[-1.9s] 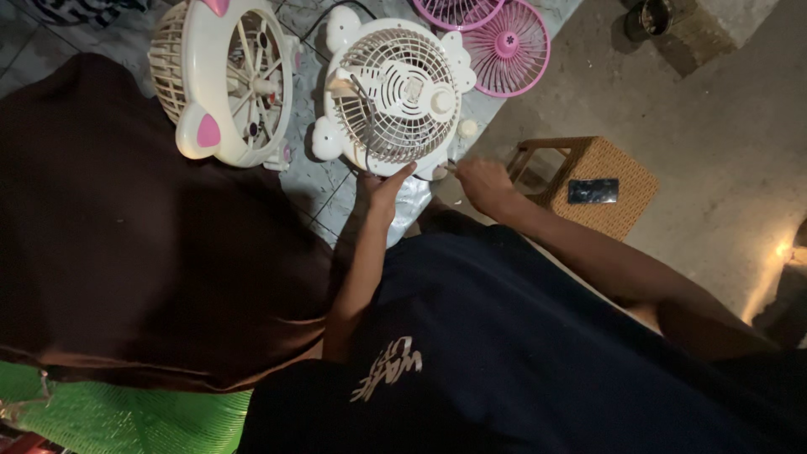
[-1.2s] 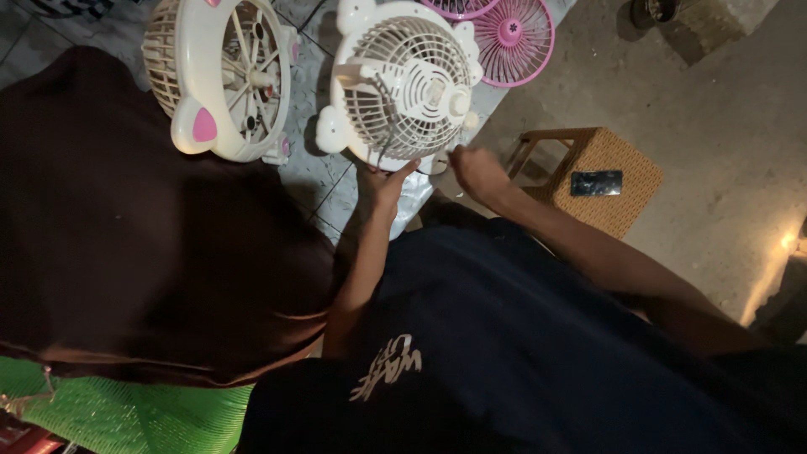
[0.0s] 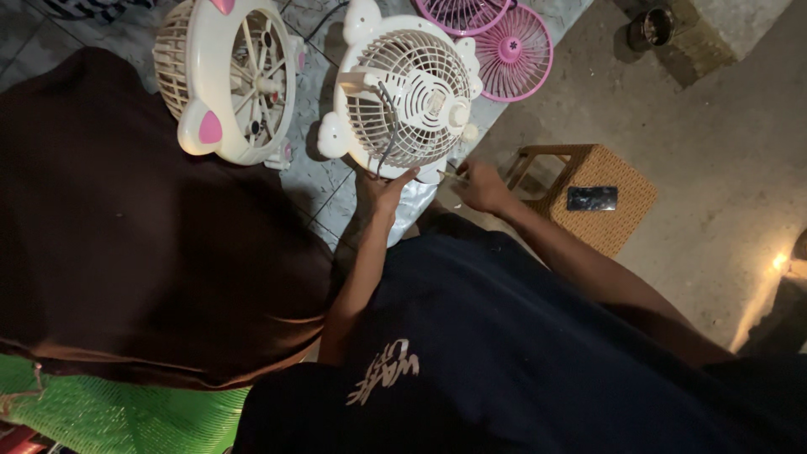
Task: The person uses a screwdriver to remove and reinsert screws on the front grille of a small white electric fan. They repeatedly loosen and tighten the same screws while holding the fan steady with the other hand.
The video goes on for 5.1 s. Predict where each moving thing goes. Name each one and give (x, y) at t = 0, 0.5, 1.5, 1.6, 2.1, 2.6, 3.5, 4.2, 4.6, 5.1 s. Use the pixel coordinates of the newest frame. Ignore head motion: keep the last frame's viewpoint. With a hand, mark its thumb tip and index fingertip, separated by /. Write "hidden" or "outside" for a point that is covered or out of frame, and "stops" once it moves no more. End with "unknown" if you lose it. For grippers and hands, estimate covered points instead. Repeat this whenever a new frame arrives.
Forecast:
white electric fan with bear-shaped frame: (403, 97) (403, 98) (403, 100) (404, 98) (402, 97) (400, 97) (406, 96) (390, 80) (384, 72) (392, 68)
small yellow-handled screwdriver: (455, 178) (448, 179) (452, 170) (451, 171) (451, 171) (448, 173) (447, 169) (500, 71) (476, 54) (484, 65)
left hand: (417, 172)/(393, 152) (416, 173)/(394, 153) (418, 173)/(390, 153) (418, 174)/(392, 155) (418, 173)/(399, 156) (415, 174)/(397, 156) (417, 170)/(399, 152) (379, 154)/(363, 132) (371, 146)/(333, 115) (365, 149)/(334, 111)
right hand: (452, 183)/(460, 171) (449, 184)/(458, 171) (451, 180)/(459, 174) (452, 176)/(461, 177) (447, 178)/(460, 178) (453, 183)/(463, 183) (448, 178)/(459, 178) (490, 74)/(491, 60) (464, 59)/(463, 61) (475, 72)/(476, 82)

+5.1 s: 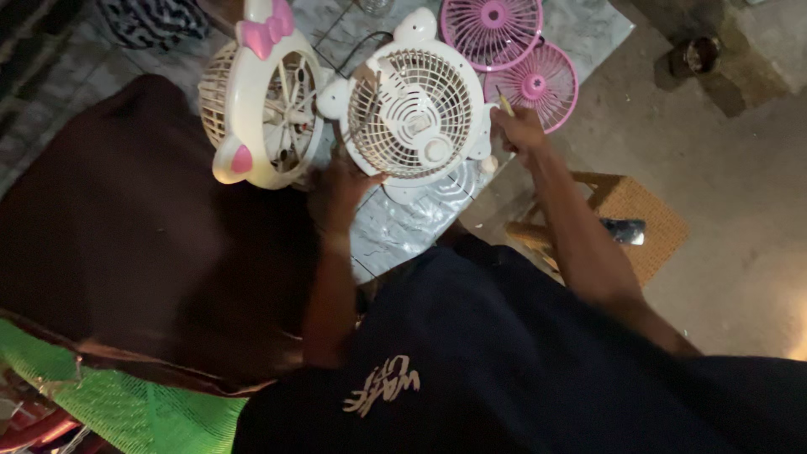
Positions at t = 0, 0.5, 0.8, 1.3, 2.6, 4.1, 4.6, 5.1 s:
white electric fan with bear-shaped frame: (411, 111) (426, 146) (424, 147) (424, 147) (424, 147) (430, 162) (424, 163) (422, 155)
small yellow-handled screwdriver: (504, 105) (505, 179) (514, 186) (524, 212) (518, 220) hidden (490, 232) (536, 163)
left hand: (384, 181)/(357, 144) (376, 181)/(368, 123) (352, 190)/(344, 174) (359, 259)/(357, 251) (368, 254)/(364, 248) (466, 233)/(469, 223) (466, 230)/(464, 216) (424, 236)/(422, 228)
right hand: (495, 111)/(496, 120) (494, 186)/(497, 196) (504, 187)/(509, 201) (516, 214)/(509, 218) (520, 221)/(516, 224) (478, 229)/(491, 226) (492, 234)/(498, 232) (546, 172)/(542, 174)

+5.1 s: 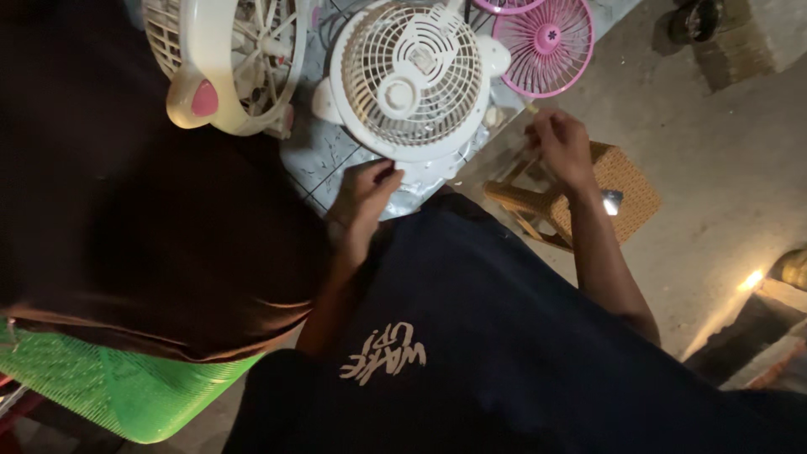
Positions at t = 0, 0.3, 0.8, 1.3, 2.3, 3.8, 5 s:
small yellow-handled screwdriver: (531, 108) (524, 85) (501, 108) (502, 110) (487, 141) (475, 174) (506, 149)
left hand: (399, 178)/(396, 169) (367, 164)/(365, 155) (360, 161)/(354, 145) (367, 162)/(351, 136) (374, 170)/(342, 118) (352, 227)/(343, 209) (363, 197)/(354, 189)
right hand: (540, 120)/(534, 122) (526, 90)/(522, 87) (499, 114)/(502, 106) (497, 118)/(502, 109) (485, 150)/(489, 143) (471, 179)/(476, 172) (499, 155)/(508, 152)

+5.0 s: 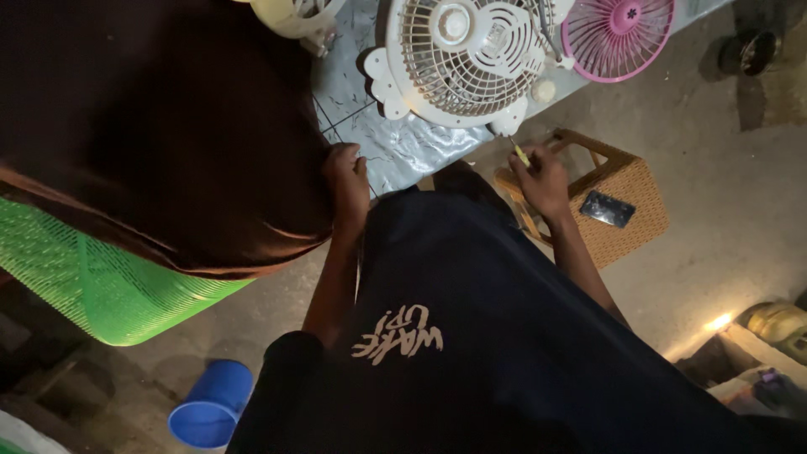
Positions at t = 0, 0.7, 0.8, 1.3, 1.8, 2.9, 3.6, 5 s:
white electric fan with bear-shaped frame: (467, 45) (467, 45) (467, 45) (467, 45) (467, 45) (460, 29) (464, 43) (474, 43)
small yellow-handled screwdriver: (521, 155) (525, 144) (525, 141) (531, 150) (529, 154) (536, 162) (537, 155) outside
left hand: (363, 157)/(357, 146) (366, 169)/(364, 171) (367, 167)/(362, 167) (374, 143)/(370, 141) (410, 153)/(405, 143) (385, 14)/(381, 7) (398, 40)/(397, 30) (409, 36)/(413, 31)
right hand: (512, 158)/(522, 159) (516, 147)/(520, 150) (516, 146)/(518, 148) (523, 152)/(525, 155) (522, 155)/(522, 156) (530, 164)/(528, 168) (531, 158)/(529, 162) outside

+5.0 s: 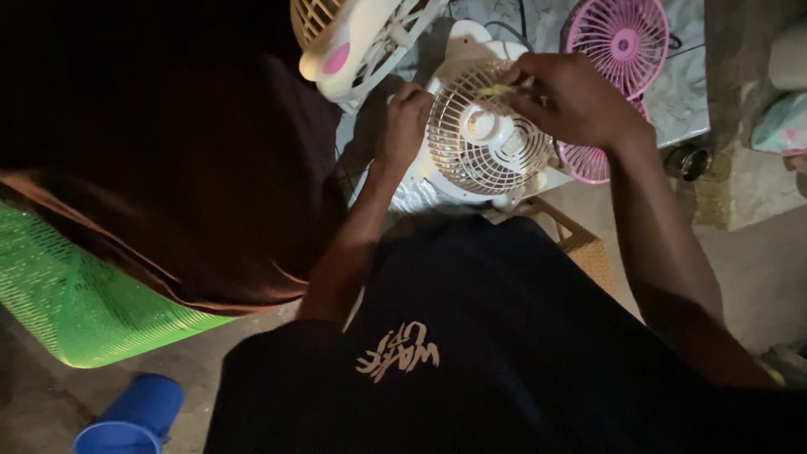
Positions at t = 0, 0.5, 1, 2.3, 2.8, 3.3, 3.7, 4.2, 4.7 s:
white electric fan with bear-shaped frame: (482, 126) (481, 124) (485, 123) (494, 111) (496, 110) (497, 110) (495, 111) (493, 107) (494, 93)
small yellow-handled screwdriver: (496, 91) (501, 116) (458, 88) (439, 100) (436, 100) (438, 100) (437, 98) (431, 102) (427, 91)
left hand: (426, 106)/(431, 103) (424, 98)/(424, 92) (431, 108)/(432, 93) (434, 114)/(419, 90) (438, 114)/(425, 93) (438, 115)/(426, 92) (439, 114)/(437, 98) (433, 113)/(436, 93) (436, 96)/(435, 76)
right hand: (505, 102)/(503, 85) (518, 127)/(515, 110) (461, 90)/(460, 83) (445, 102)/(440, 94) (442, 104)/(441, 98) (447, 102)/(445, 96) (446, 103)/(443, 94) (472, 113)/(438, 99) (463, 95)/(444, 74)

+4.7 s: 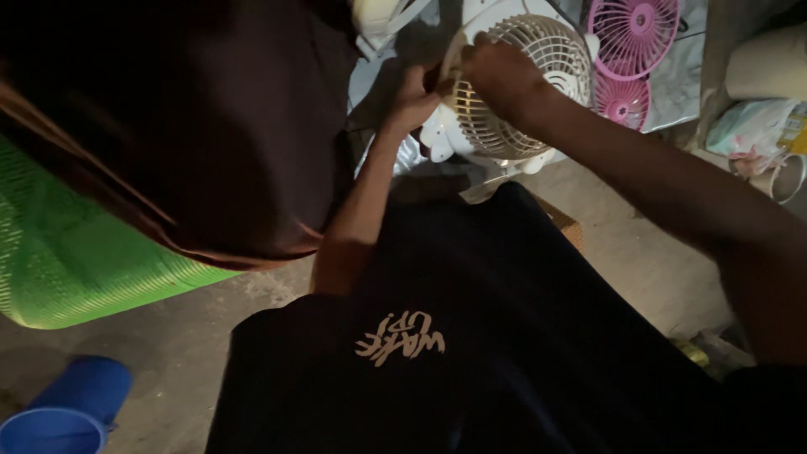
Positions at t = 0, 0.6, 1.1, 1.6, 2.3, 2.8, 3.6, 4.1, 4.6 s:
right hand: (493, 82)/(476, 58) (476, 68)/(478, 64) (472, 77)/(468, 63) (472, 78)/(467, 38) (467, 72)/(468, 60) (470, 81)/(464, 74) (467, 90)/(467, 56) (458, 92)/(465, 59) (469, 78)/(478, 62)

